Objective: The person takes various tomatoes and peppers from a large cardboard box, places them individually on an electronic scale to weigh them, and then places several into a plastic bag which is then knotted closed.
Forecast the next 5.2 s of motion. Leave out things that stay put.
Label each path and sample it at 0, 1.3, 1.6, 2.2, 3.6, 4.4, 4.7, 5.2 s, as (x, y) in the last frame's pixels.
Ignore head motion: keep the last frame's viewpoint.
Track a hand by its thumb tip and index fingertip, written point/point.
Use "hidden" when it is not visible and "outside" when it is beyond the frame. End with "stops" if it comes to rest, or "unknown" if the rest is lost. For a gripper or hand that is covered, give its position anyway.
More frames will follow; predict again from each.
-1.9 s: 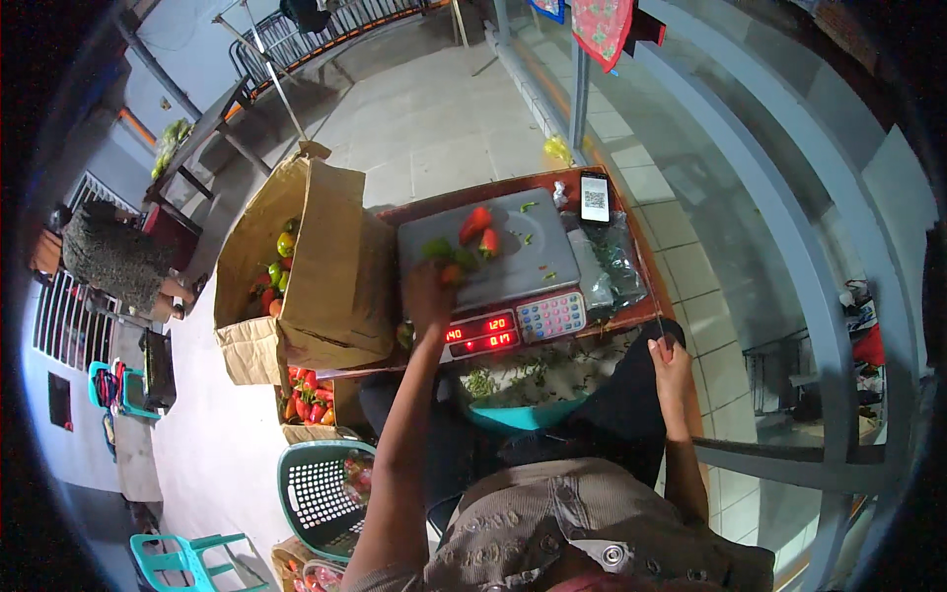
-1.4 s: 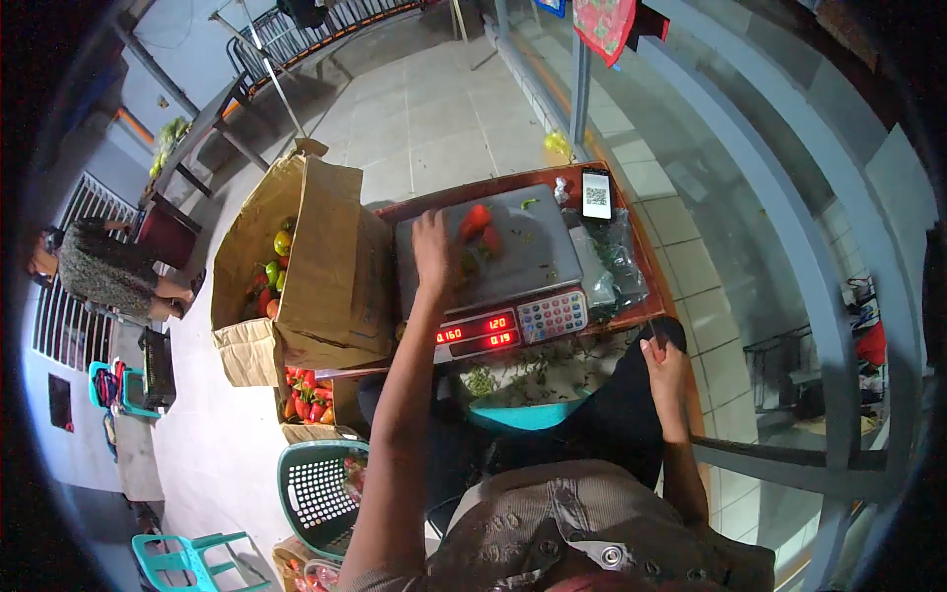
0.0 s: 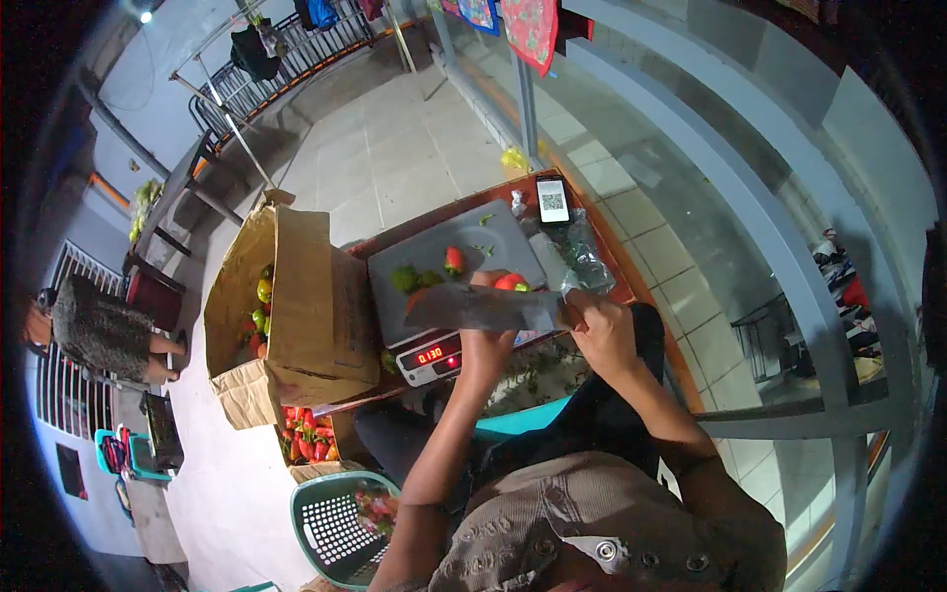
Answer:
large knife with orange handle: (496, 309) (631, 304) (628, 304) (541, 291) (619, 259) (607, 257) (603, 262) (608, 289)
long red pepper: (509, 284) (442, 243) stops
red pepper with green top: (454, 262) (454, 262) (454, 262) (490, 257) (476, 331) (444, 342) (450, 347) (442, 353)
left hand: (517, 311)/(508, 279) (442, 248)/(439, 239) (447, 264)/(460, 245) (496, 275)/(494, 258) (490, 337)/(484, 325) (452, 344)/(452, 335) (453, 348)/(453, 338) (446, 354)/(448, 344)
right hand: (571, 316)/(572, 302) (632, 320)/(644, 328) (630, 319)/(642, 324) (577, 325)/(593, 327) (622, 295)/(630, 288) (612, 281)/(618, 284) (605, 282)/(616, 271) (573, 294)/(572, 284)

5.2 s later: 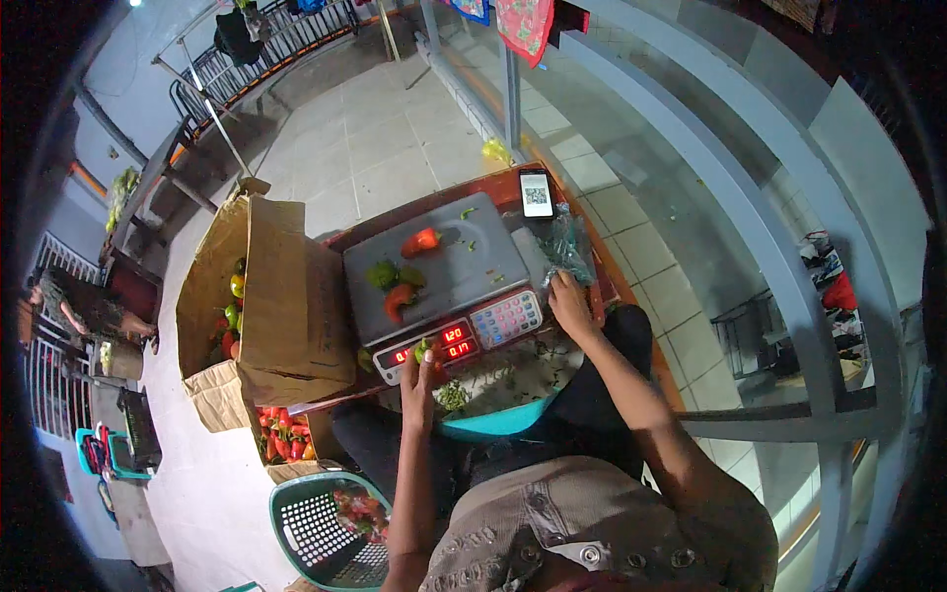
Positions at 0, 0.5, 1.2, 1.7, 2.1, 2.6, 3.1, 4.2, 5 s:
clear plastic bag: (564, 255) (556, 256) (562, 257) (565, 239) (577, 227) (554, 186) (482, 201) (385, 381) (410, 440)
red pepper with green top: (422, 352) (416, 357) (428, 308) (444, 262) stops
left hand: (425, 353)/(427, 342) (416, 360)/(423, 349) (445, 314)/(425, 297) (450, 270)/(421, 239) (401, 276)/(367, 267) (396, 262)/(378, 253) (376, 278)/(354, 263) (336, 307)/(353, 311) (369, 344)/(378, 351)
right hand: (555, 291)/(554, 281) (565, 263)/(567, 260) (593, 246)/(593, 246) (579, 193)/(579, 199) (598, 163)/(597, 170) (557, 94)/(556, 106) (464, 123)/(470, 125) (383, 283)/(408, 296) (409, 353)/(428, 358)

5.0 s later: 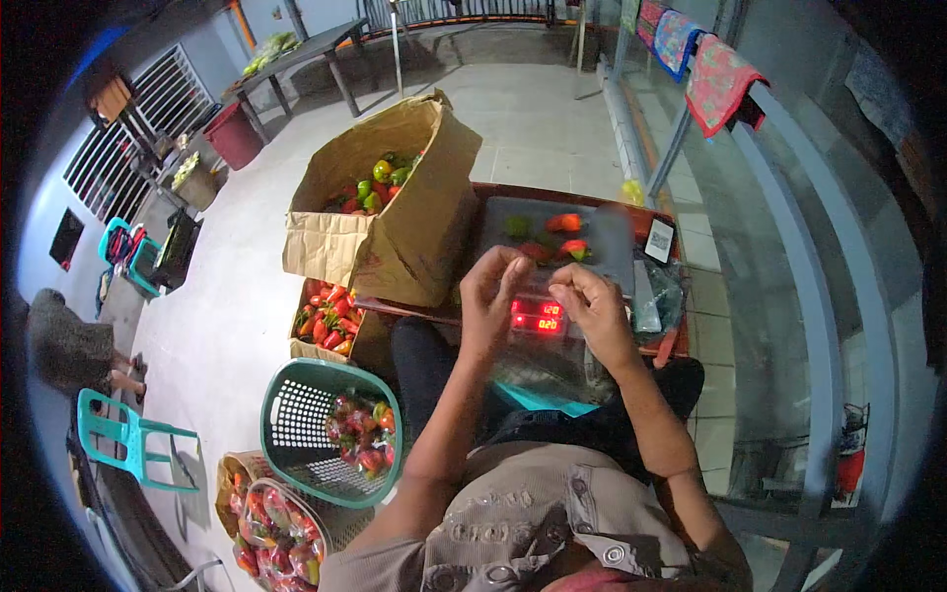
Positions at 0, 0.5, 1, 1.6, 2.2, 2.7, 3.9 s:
clear plastic bag: (545, 337) (534, 329) (533, 345) (541, 352) (562, 358) (558, 368) (546, 374)
left hand: (524, 259)/(524, 270) (499, 252)/(496, 280) (526, 286)/(518, 301) (531, 310)/(533, 308) (554, 326)/(548, 338) (537, 334)/(537, 348) (531, 315)/(539, 328)
right hand: (555, 282)/(562, 297) (548, 273)/(550, 289) (529, 304)/(539, 304) (555, 317)/(559, 312) (576, 331)/(572, 338) (574, 337)/(570, 347) (597, 335)/(586, 334)

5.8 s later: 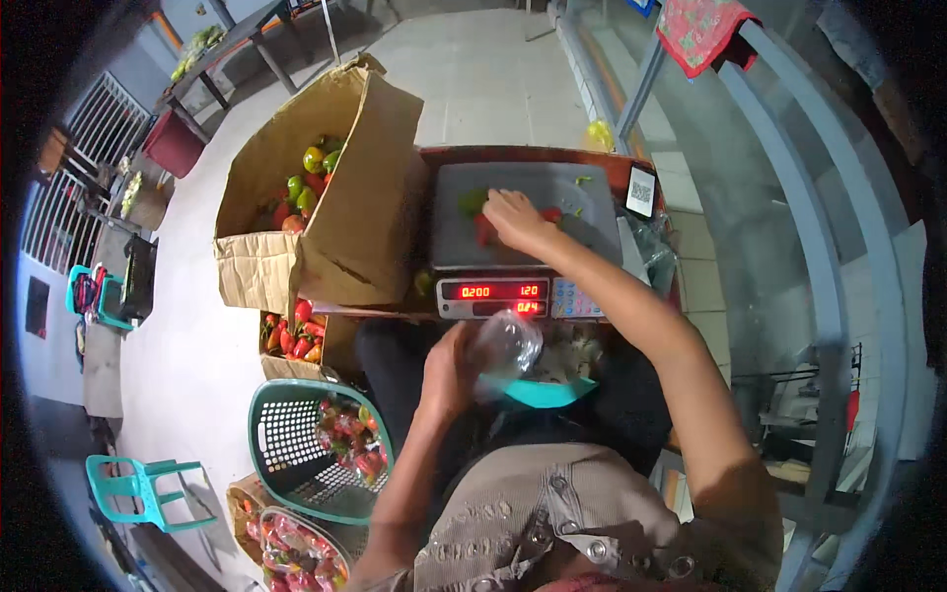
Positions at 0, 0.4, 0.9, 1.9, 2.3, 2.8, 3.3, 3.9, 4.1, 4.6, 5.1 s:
clear plastic bag: (503, 349) (496, 334) (532, 329) (507, 344) (491, 352) (502, 349) (516, 343) (486, 348) (473, 334) (467, 302) (454, 304)
long red pepper: hidden (539, 250) (559, 365) hidden hidden hidden hidden hidden hidden hidden hidden
red pepper with green top: (552, 216) (552, 216) (552, 216) (552, 216) (537, 219) (522, 207) hidden hidden hidden hidden hidden
curved orange-red pepper: (485, 229) (510, 274) (510, 313) (510, 383) (478, 388) (490, 382) (477, 378) (461, 373) (442, 382) (454, 337) (428, 379)
round green pepper: (472, 201) (472, 201) (472, 201) (472, 201) (472, 201) (472, 201) (472, 201) (472, 201) (472, 201) (484, 270) (434, 339)
left hand: (487, 355)/(482, 336) (481, 338)/(469, 323) (534, 374)/(533, 348) (485, 334)/(477, 330) (467, 331)/(459, 330) (477, 324)/(471, 323) (513, 351)/(511, 332) (440, 319)/(442, 320) (421, 302)/(425, 309) (437, 249)/(438, 249) (414, 245)/(415, 242)
right hand: (498, 221)/(492, 214) (517, 275)/(519, 249) (543, 335)/(530, 321) (505, 355)/(505, 339) (545, 228)/(538, 205) (515, 217)/(517, 200) (523, 325)/(507, 322) (484, 296)/(485, 294) (473, 203)/(461, 177) (491, 275)/(488, 235) (479, 323)/(496, 308)

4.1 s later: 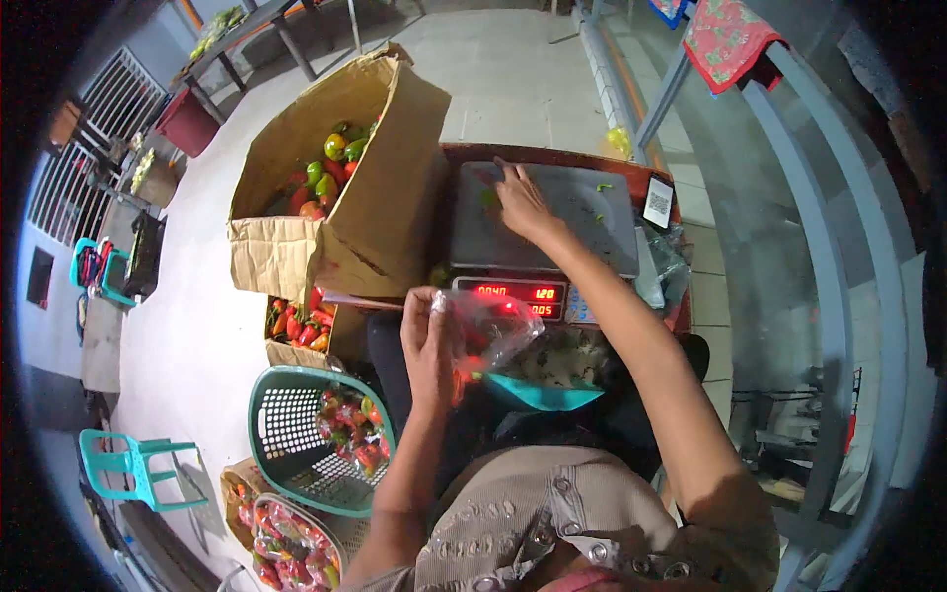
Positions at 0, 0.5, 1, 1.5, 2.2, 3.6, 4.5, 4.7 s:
clear plastic bag: (490, 333) (486, 301) (474, 302) (528, 295) (588, 302) (571, 315) (542, 328) (526, 289)
curved orange-red pepper: (460, 380) (471, 329) (445, 362) (557, 339) (606, 339) (540, 393) (512, 382) (483, 374)
round green pepper: (490, 197) (505, 267) (451, 329) (526, 295) (560, 339) hidden hidden hidden
left hand: (439, 298)/(444, 306) (460, 246)/(460, 246) (438, 241)/(439, 237) (444, 235)/(465, 224) (556, 255)/(546, 247) (573, 320)/(578, 334) (537, 302)/(536, 306) (514, 309)/(514, 301)
right hand: (492, 201)/(482, 174) (514, 276)/(512, 235) (498, 323)/(514, 308) (525, 263)/(527, 242) (597, 291)/(588, 272) (599, 275)/(570, 268) (568, 295)/(577, 275) (727, 213)/(740, 205)

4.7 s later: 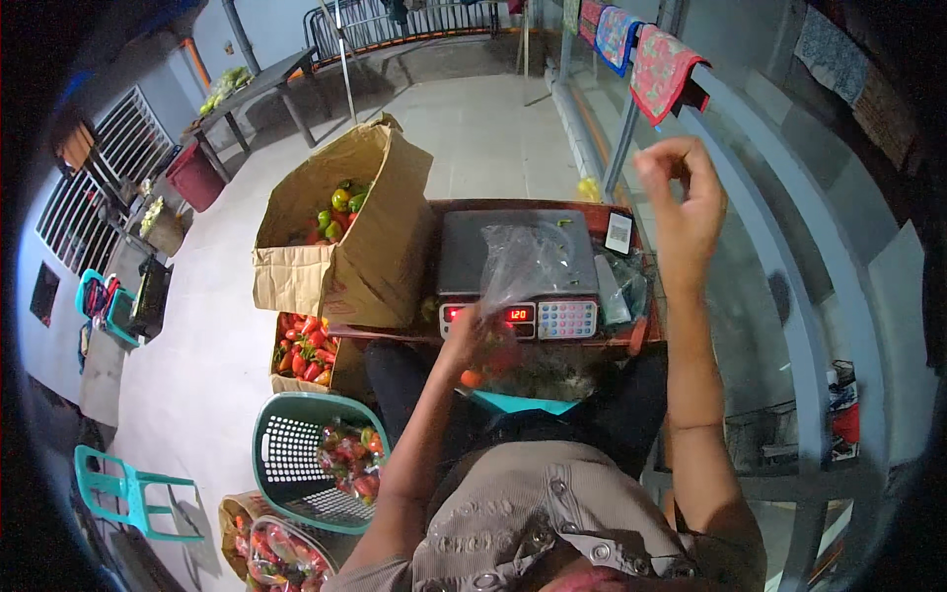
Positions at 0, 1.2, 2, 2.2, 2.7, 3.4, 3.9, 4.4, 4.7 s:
clear plastic bag: (506, 303) (514, 346) (538, 378) (508, 379) (551, 325) (536, 337) (525, 340) (507, 349) (507, 347)
curved orange-red pepper: (472, 377) hidden (533, 392) (526, 399) (527, 401) (516, 380) (495, 382) (481, 380) (479, 383)
round green pepper: hidden hidden hidden (525, 379) (521, 379) (505, 353) (500, 332) (495, 309) (491, 313)
left hand: (496, 320)/(497, 315) (500, 346)/(510, 321) (564, 357)/(572, 330) (559, 361)/(559, 344) (557, 348)/(565, 330) (526, 326)/(535, 329) (521, 343)/(528, 331) (494, 354)/(504, 335) (489, 348)/(497, 331)
right hand: (606, 186)/(618, 180) (579, 351)/(580, 328) (533, 330)/(535, 308) (534, 330)/(534, 311) (555, 287)/(547, 311) (588, 238)/(570, 257) (630, 257)/(634, 252) (571, 368)/(579, 360) (622, 363)/(627, 356)

